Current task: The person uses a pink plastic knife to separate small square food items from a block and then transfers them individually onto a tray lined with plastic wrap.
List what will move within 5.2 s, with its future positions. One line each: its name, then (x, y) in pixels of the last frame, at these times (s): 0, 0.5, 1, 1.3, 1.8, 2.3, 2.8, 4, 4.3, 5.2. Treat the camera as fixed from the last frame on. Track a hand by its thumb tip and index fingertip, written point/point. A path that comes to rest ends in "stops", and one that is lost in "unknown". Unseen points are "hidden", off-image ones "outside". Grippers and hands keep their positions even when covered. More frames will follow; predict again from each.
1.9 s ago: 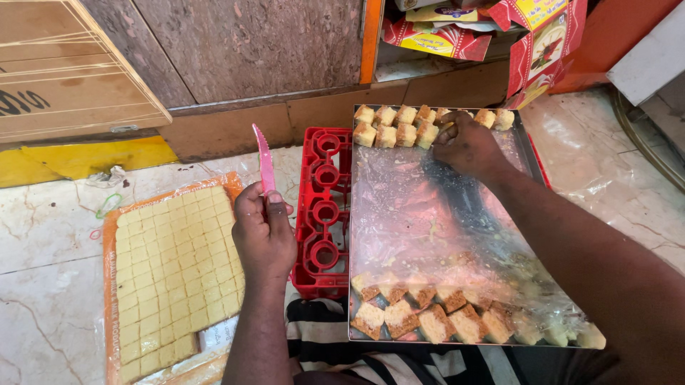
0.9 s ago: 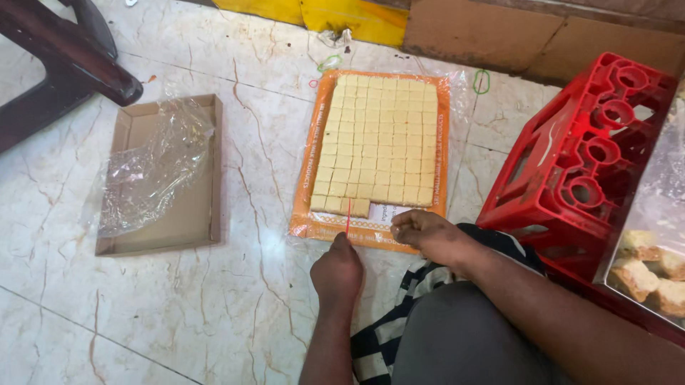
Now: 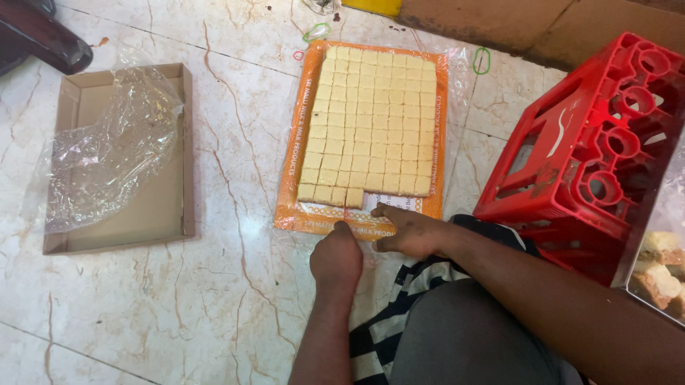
pink plastic knife: (345, 217) (351, 217) (354, 219) (353, 220) (323, 247) (314, 239) (329, 197) (579, 94) stops
small yellow sweet cube: (354, 198) (358, 198) (361, 200) (366, 203) (370, 202) (374, 200) outside outside outside outside
left hand: (347, 238)/(343, 239) (348, 241)/(346, 220) (356, 245)/(351, 223) (350, 245)/(346, 227) (327, 252)/(325, 240) (321, 245)/(318, 236) (337, 205)/(332, 192) (592, 105)/(572, 93) stops
right hand: (374, 247)/(374, 211) (374, 248)/(372, 213) (375, 240)/(371, 224) (383, 225)/(386, 207) (371, 224)/(368, 217) (366, 214)/(366, 186) outside outside outside outside

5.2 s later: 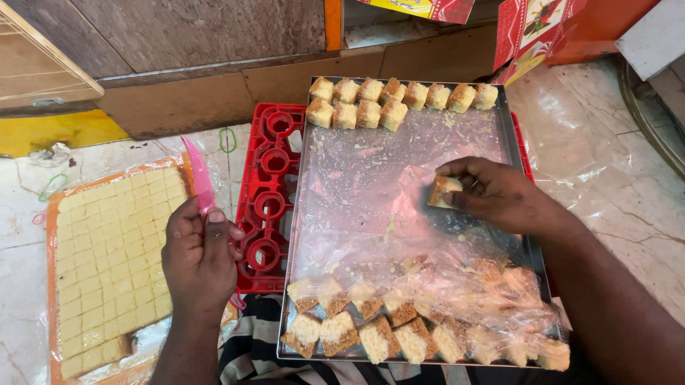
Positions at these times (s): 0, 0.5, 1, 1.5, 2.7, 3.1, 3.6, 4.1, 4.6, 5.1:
pink plastic knife: (208, 206) (215, 211) (219, 219) (215, 218) (37, 364) (113, 367) (133, 361) (137, 360) (133, 379) outside
small yellow sweet cube: (444, 192) (448, 178) (453, 161) (422, 113) hidden hidden hidden hidden hidden hidden
small yellow sweet cube: (113, 350) (113, 350) (113, 350) (113, 350) (113, 350) (113, 350) (113, 350) (123, 346) (137, 350) (138, 358)
left hand: (218, 212)/(213, 202) (225, 216)/(217, 203) (239, 222)/(213, 201) (232, 222)/(207, 200) (48, 371)/(35, 365) outside/(111, 376) outside/(132, 372) outside/(136, 365) outside/(128, 384) outside
right hand: (449, 197)/(442, 171) (445, 200)/(446, 163) (449, 177)/(453, 146) (415, 131)/(423, 100) (107, 333)/(101, 307) (119, 334)/(132, 337) (140, 373)/(157, 339) (164, 373)/(165, 338) (158, 364)/(156, 328) (156, 364)/(155, 340)

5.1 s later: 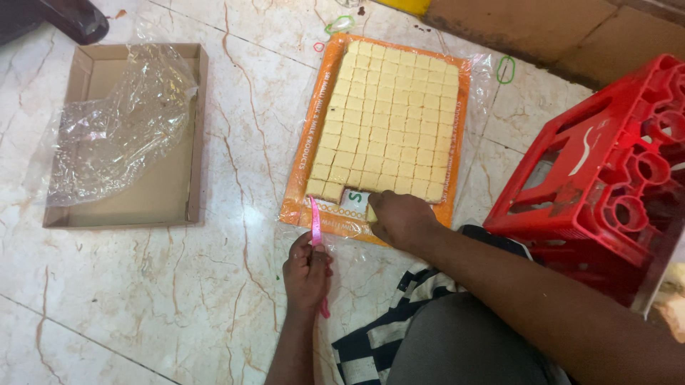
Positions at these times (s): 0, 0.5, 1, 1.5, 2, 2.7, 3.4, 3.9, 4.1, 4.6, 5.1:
pink plastic knife: (317, 242) (302, 214) (653, 70) (625, 89) (621, 88) (620, 82) (601, 88) (604, 82) (604, 80) (599, 78) (559, 64)
small yellow sweet cube: (371, 213) (656, 339) outside outside outside outside outside outside outside outside outside
left hand: (320, 247)/(316, 235) (307, 225)/(295, 213) (659, 87)/(649, 52) (633, 99)/(619, 77) (627, 100)/(613, 79) (627, 98)/(611, 73) (609, 101)/(591, 80) (613, 94)/(596, 71) (613, 93)/(596, 70) (610, 93)/(590, 71) (570, 76)/(549, 54)
right hand: (375, 227)/(377, 206) (661, 360)/(632, 278) outside outside outside outside outside outside outside outside outside

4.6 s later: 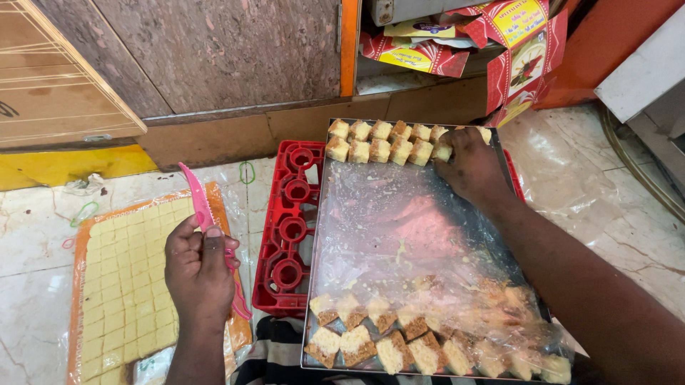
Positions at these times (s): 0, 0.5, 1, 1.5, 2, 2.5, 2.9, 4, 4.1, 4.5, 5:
pink plastic knife: (205, 224) (155, 239) outside outside outside outside outside outside outside outside outside
left hand: (216, 230)/(203, 219) (164, 245)/(149, 235) outside outside outside outside outside outside outside outside outside
right hand: (437, 167)/(447, 139) (440, 151)/(454, 128) (148, 371)/(154, 310) outside/(160, 376) outside/(182, 365) outside/(185, 353) outside/(151, 367) outside/(141, 376) (172, 384)/(156, 382) outside/(148, 370) outside/(150, 363)

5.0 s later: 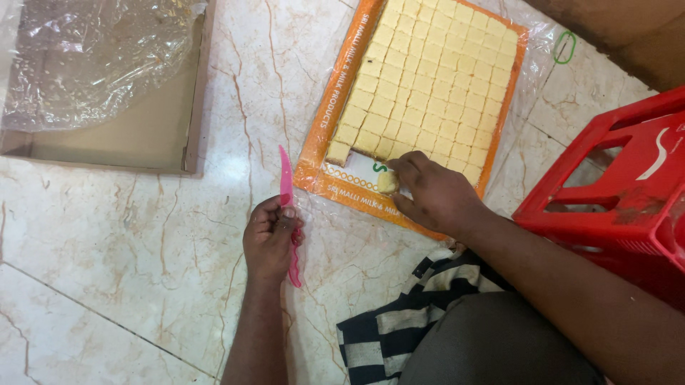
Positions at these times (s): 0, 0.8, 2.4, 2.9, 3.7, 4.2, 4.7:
pink plastic knife: (287, 204) (288, 203) (287, 202) (417, 184) outside outside outside
small yellow sweet cube: (386, 182) hidden (396, 199) (501, 272) outside outside outside
right hand: (394, 199)/(392, 164) (394, 218)/(383, 179) (396, 216)/(385, 204) (526, 322)/(524, 253) outside outside outside

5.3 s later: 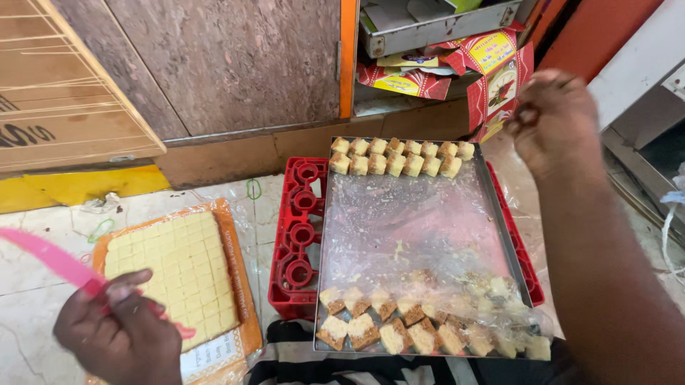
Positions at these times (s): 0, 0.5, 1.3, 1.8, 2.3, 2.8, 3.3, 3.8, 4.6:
pink plastic knife: (94, 286) outside outside outside outside outside outside (76, 251) (259, 200)
small yellow sweet cube: outside outside outside outside outside outside outside (249, 322) (441, 217)
left hand: (133, 288)/(119, 286) outside outside outside outside outside outside (117, 246)/(92, 257) (264, 205)/(252, 201)
right hand: (525, 89)/(534, 85) (145, 296)/(132, 281) outside (154, 361)/(159, 361) (150, 371)/(154, 366) outside outside outside/(374, 365) (434, 225)/(431, 204)

